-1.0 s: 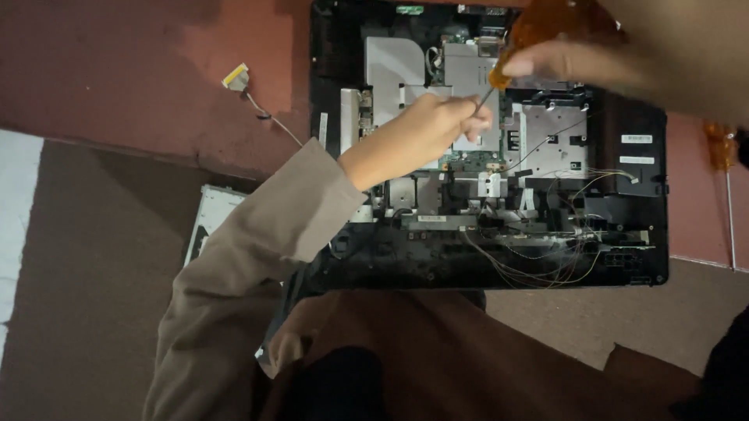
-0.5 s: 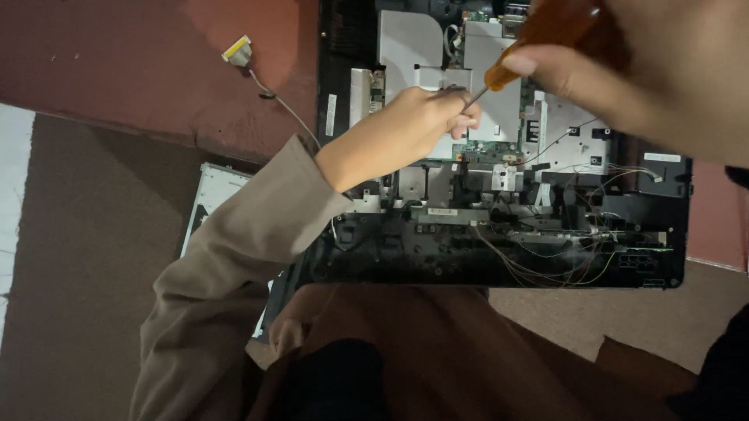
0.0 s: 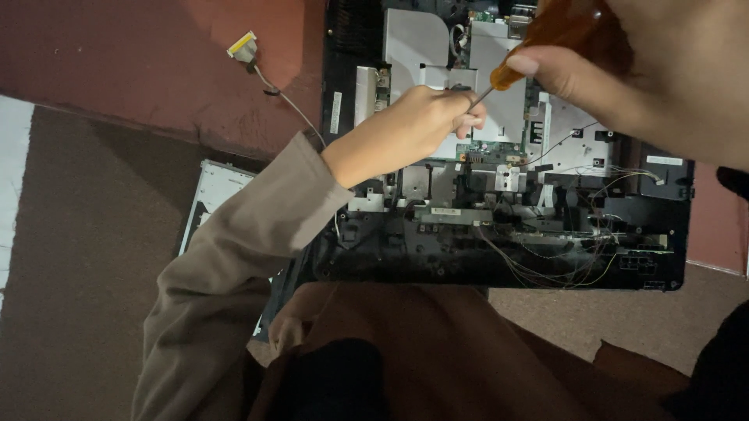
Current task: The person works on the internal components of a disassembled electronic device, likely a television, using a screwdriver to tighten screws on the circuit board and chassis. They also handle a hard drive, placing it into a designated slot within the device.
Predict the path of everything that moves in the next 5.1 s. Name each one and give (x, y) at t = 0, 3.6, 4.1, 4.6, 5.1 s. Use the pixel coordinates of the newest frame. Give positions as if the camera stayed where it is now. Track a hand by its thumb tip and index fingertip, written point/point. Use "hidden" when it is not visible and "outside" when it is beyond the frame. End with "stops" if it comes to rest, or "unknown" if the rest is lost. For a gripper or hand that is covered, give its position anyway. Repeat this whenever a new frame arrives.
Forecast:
long screwdriver with orange handle: (515, 68) hidden outside (588, 67) (584, 65)
left hand: (457, 115)/(471, 127) (484, 109)/(478, 115) (523, 39)/(534, 39) (500, 51)/(513, 41) (498, 61)/(510, 52)

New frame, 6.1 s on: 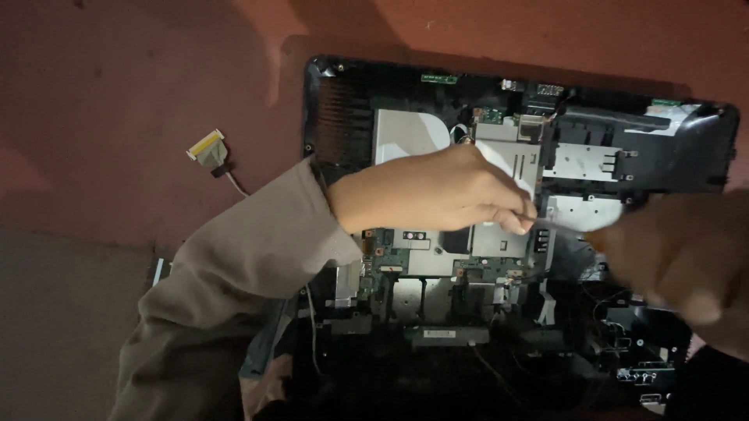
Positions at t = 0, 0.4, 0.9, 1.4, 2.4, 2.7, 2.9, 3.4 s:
long screwdriver with orange handle: (599, 239) (607, 249) (624, 203) (617, 223) (602, 222) (594, 207) (591, 200) (599, 259)
left hand: (508, 233)/(526, 229) (496, 221)/(520, 233) (510, 213)/(536, 219) (510, 231)/(521, 227) (504, 217)/(522, 218) (504, 219)/(494, 221) (495, 226)/(493, 229) (503, 226)/(533, 190)
right hand: (706, 325)/(699, 327) (672, 280)/(628, 245) (663, 279)/(609, 195) (675, 257)/(622, 223) (745, 250)/(597, 214) unknown

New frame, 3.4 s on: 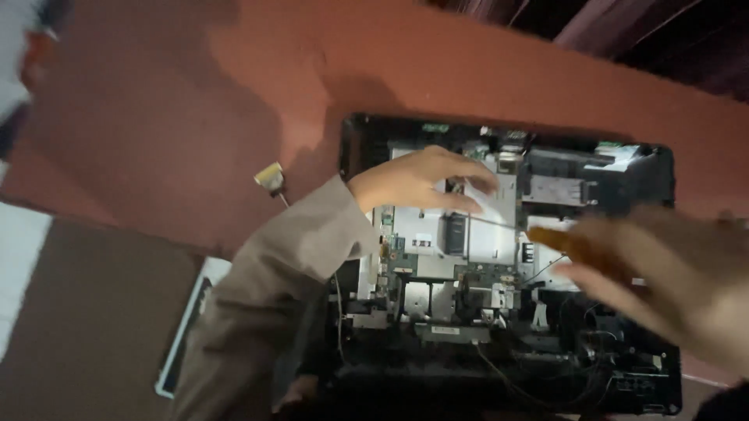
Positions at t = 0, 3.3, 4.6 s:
long screwdriver with orange handle: (550, 239) hidden (731, 244)
hard drive with white label: hidden (273, 321) (556, 181)
left hand: (477, 215)/(498, 192) (236, 356)/(235, 350) (562, 143)/(566, 134)
right hand: (554, 268)/(602, 302) (620, 383)/(615, 326) (562, 210)/(551, 176)

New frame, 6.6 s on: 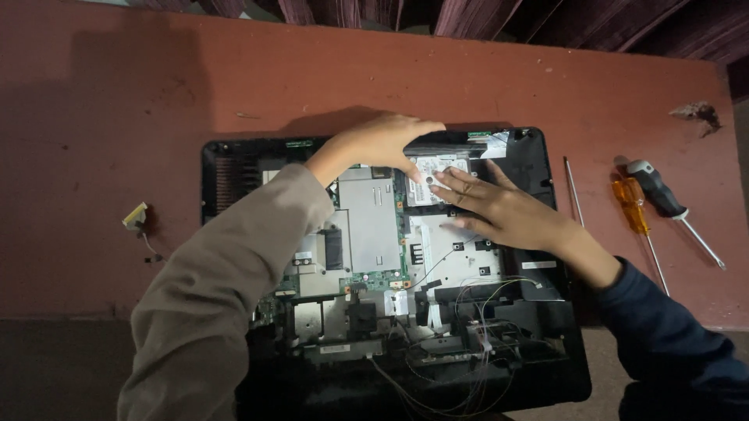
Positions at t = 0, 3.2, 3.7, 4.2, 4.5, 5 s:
long screwdriver with orange handle: (579, 215) hidden (646, 410) outside outside (638, 340)
left hand: (419, 181)/(442, 126) (467, 378)/(475, 411) (485, 406)/outside (495, 416)/outside outside (406, 420)/(412, 364)

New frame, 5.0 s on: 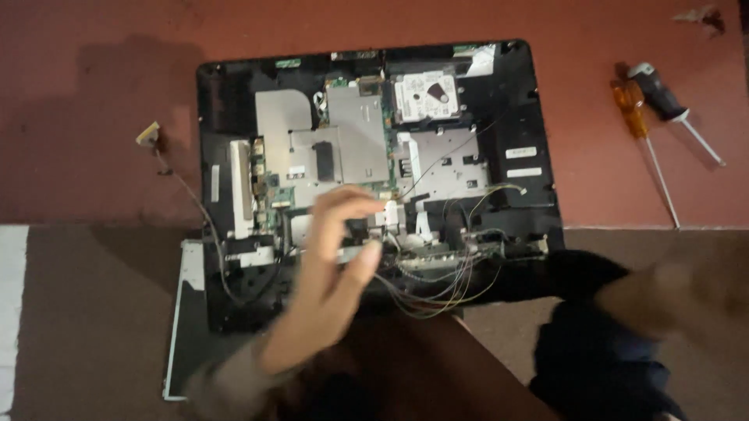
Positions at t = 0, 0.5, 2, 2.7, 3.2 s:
long screwdriver with orange handle: (614, 210) outside outside outside outside
left hand: (379, 240)/(387, 203) (428, 94)/(429, 69) (445, 100)/(429, 51) (517, 50)/(517, 34) (494, 42)/(523, 26)
right hand: (604, 264)/(595, 253) outside outside outside outside

